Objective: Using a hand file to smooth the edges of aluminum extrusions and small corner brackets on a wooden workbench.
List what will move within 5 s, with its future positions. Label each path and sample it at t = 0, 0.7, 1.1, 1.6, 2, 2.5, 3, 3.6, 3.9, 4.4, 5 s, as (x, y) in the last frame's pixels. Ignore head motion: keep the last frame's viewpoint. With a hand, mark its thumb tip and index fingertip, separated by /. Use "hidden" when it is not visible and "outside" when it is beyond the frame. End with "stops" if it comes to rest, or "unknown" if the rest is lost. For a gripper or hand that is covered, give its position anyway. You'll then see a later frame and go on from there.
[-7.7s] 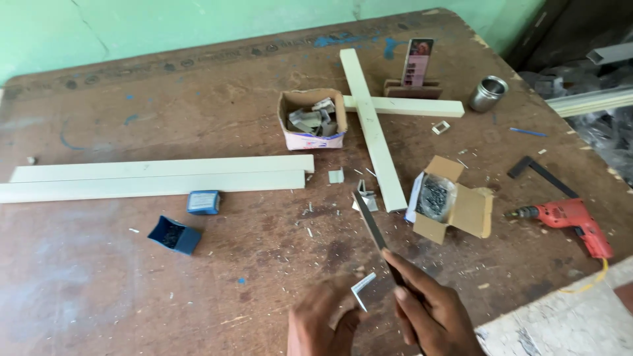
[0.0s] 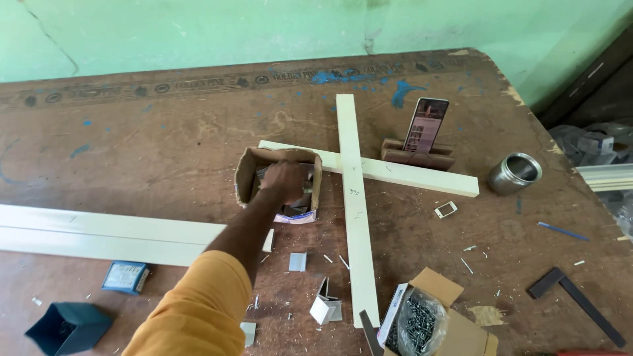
small aluminum corner bracket: hidden (302, 333) outside outside outside outside outside outside outside outside outside
left hand: (292, 192)/(300, 189) (290, 305)/(300, 298) outside outside outside outside outside outside outside outside outside

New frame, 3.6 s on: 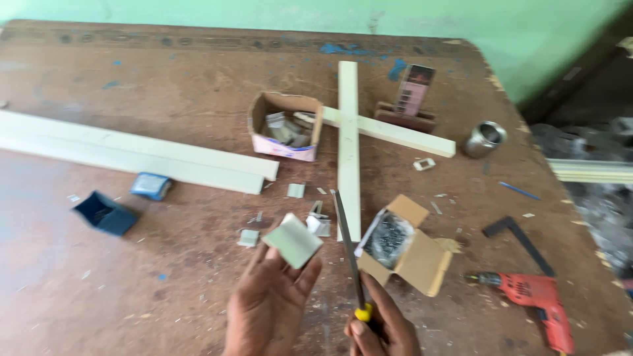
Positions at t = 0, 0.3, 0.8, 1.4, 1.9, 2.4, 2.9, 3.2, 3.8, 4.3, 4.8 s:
flat hand file with yellow and black handle: (355, 273) (330, 294) (331, 260) (316, 295) (322, 253) (324, 284) (311, 288) (342, 270) (336, 256) (352, 273) (336, 290)
small aluminum corner bracket: (293, 240) (302, 241) (325, 263) (299, 246) (320, 260) (314, 253) (304, 245) (298, 241) (322, 262) (298, 246) (307, 249)
left hand: (275, 253)/(287, 227) (281, 252)/(295, 230) (312, 273)/(320, 249) (289, 262)/(297, 243) (307, 269)/(315, 256) (304, 261)/(313, 248) (298, 261)/(307, 249) (288, 252)/(295, 231) (310, 274)/(316, 251) (291, 258)/(289, 232) (304, 255)/(305, 238)
right hand: (355, 324)/(364, 274) (347, 346)/(343, 304) (346, 315)/(344, 269) (334, 326)/(328, 279) (331, 307)/(328, 264) (332, 319)/(330, 275) (327, 292)/(327, 254) (344, 319)/(348, 273) (344, 308)/(344, 271) (355, 324)/(362, 282) (354, 345)/(350, 302)

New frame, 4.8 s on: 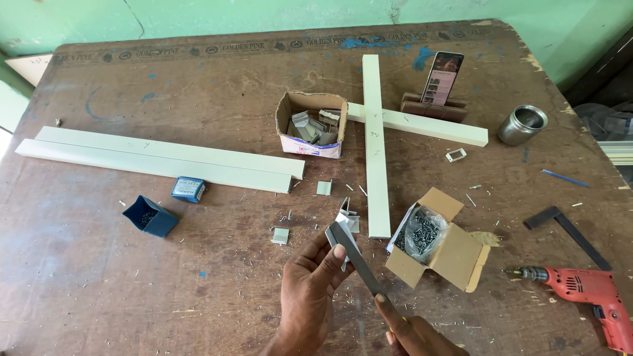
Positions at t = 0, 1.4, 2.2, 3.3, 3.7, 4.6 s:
flat hand file with yellow and black handle: (372, 284) (383, 283) (371, 301) (373, 260) (365, 257) hidden
small aluminum corner bracket: (342, 243) (345, 252) (342, 247) (355, 249) (357, 261) (368, 259)
left hand: (340, 249)/(339, 232) (350, 278)/(341, 243) (349, 267)/(360, 250) (361, 269)/(355, 239) (359, 272)/(363, 255) (379, 285)/(363, 246)
right hand: (392, 339)/(386, 295) (406, 337)/(401, 298) (392, 337)/(388, 300) (388, 313)/(385, 269) (385, 314)/(382, 268) unknown

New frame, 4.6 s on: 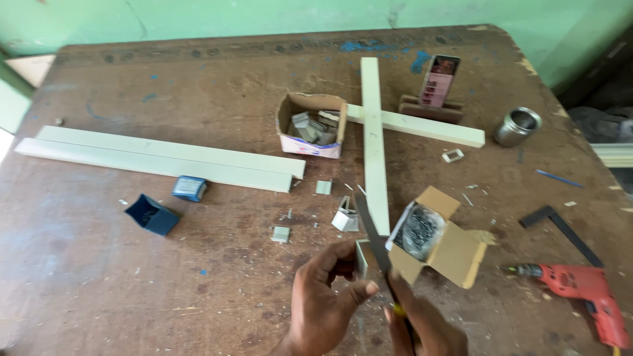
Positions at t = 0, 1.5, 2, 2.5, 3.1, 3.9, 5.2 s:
flat hand file with yellow and black handle: hidden (386, 276) (385, 277) (371, 291) (362, 302) (349, 245) (361, 243)
small aluminum corner bracket: (366, 259) (325, 255) (305, 273) (316, 243) (322, 254) (335, 270) (352, 291)
left hand: (377, 285)/(361, 247) (336, 279)/(318, 244) (292, 248)/(302, 261) (306, 253)/(312, 245) (312, 256)/(320, 252) (326, 269)/(331, 273) (339, 287)/(336, 293)

